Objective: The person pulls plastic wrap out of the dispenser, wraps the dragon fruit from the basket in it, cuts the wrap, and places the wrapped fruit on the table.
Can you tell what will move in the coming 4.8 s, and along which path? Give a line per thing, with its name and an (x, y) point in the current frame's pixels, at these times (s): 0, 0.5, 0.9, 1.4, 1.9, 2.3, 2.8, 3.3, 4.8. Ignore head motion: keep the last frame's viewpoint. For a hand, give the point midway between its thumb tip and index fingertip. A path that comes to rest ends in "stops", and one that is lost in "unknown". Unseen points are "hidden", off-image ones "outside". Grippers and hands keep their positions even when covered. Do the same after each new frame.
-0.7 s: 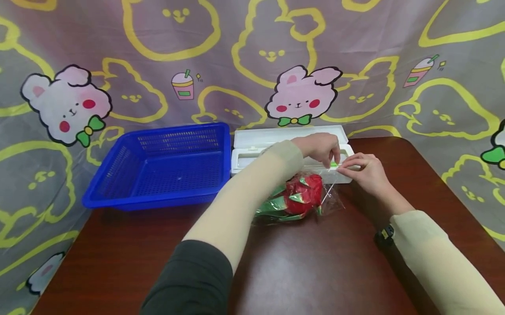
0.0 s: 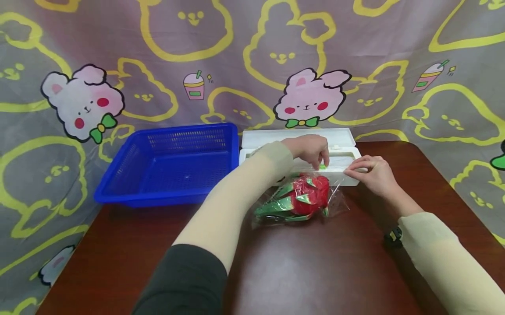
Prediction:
green slide cutter: (322, 166) (311, 167) (307, 167) (305, 167) (290, 167) (272, 167) (266, 168) (265, 168) (245, 167)
left hand: (321, 167) (310, 168) (306, 169) (304, 169) (289, 169) (270, 169) (264, 170) (263, 169) (241, 168)

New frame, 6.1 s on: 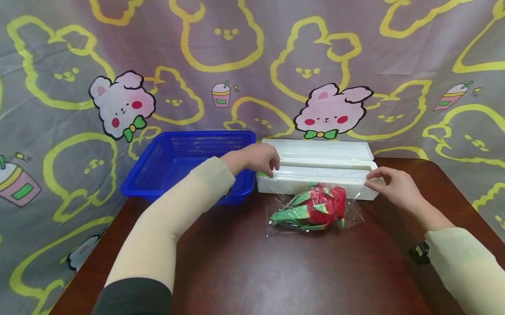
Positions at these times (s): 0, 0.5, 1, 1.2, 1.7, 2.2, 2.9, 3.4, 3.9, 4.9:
left hand: (274, 175) (275, 179) (271, 178) (270, 179) (273, 180) (288, 179) (312, 198) (316, 199) (307, 196) (290, 210)
right hand: (368, 182) (367, 179) (363, 183) (364, 182) (366, 183) (361, 182) (340, 192) (336, 194) (327, 193) (329, 191)

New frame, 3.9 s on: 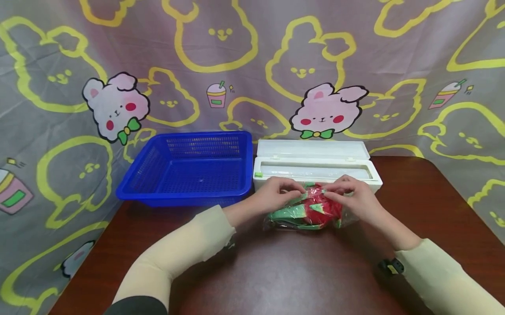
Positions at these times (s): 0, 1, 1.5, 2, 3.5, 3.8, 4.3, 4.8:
red and green dragon fruit: (312, 207) (313, 208) (314, 207) (315, 208) (319, 214) stops
clear plastic wrap sheet: (315, 206) (316, 206) (319, 206) (319, 207) (322, 213) stops
left hand: (304, 196) (288, 211) (288, 209) (288, 208) (297, 205) (311, 193) stops
right hand: (324, 192) (326, 191) (344, 189) (353, 209) (347, 208) (347, 204) (335, 195) (335, 197)

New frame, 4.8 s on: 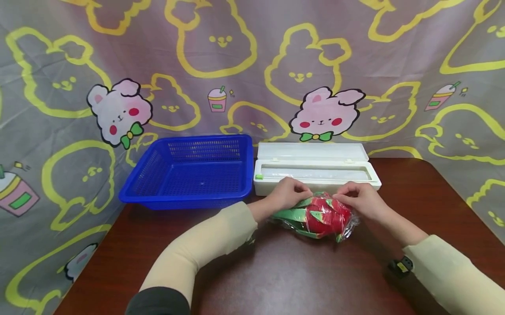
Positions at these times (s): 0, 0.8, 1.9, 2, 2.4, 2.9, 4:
left hand: (312, 196) (321, 203) (312, 191) (312, 191) (309, 191) (305, 207) (308, 210)
right hand: (334, 198) (335, 202) (336, 213) (335, 212) (336, 210) (337, 208) (342, 211)

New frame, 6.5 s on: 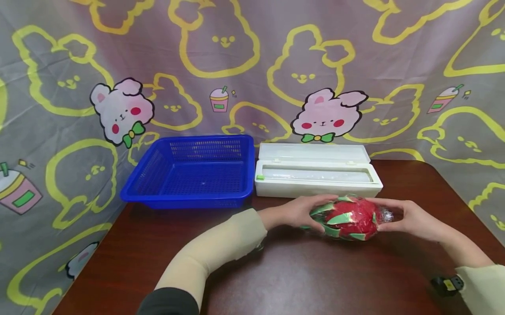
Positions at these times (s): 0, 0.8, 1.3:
red and green dragon fruit: (347, 219) (377, 219) hidden
clear plastic wrap sheet: (352, 218) (381, 218) hidden
left hand: (333, 214) (362, 215) unknown
right hand: (372, 215) (402, 215) unknown

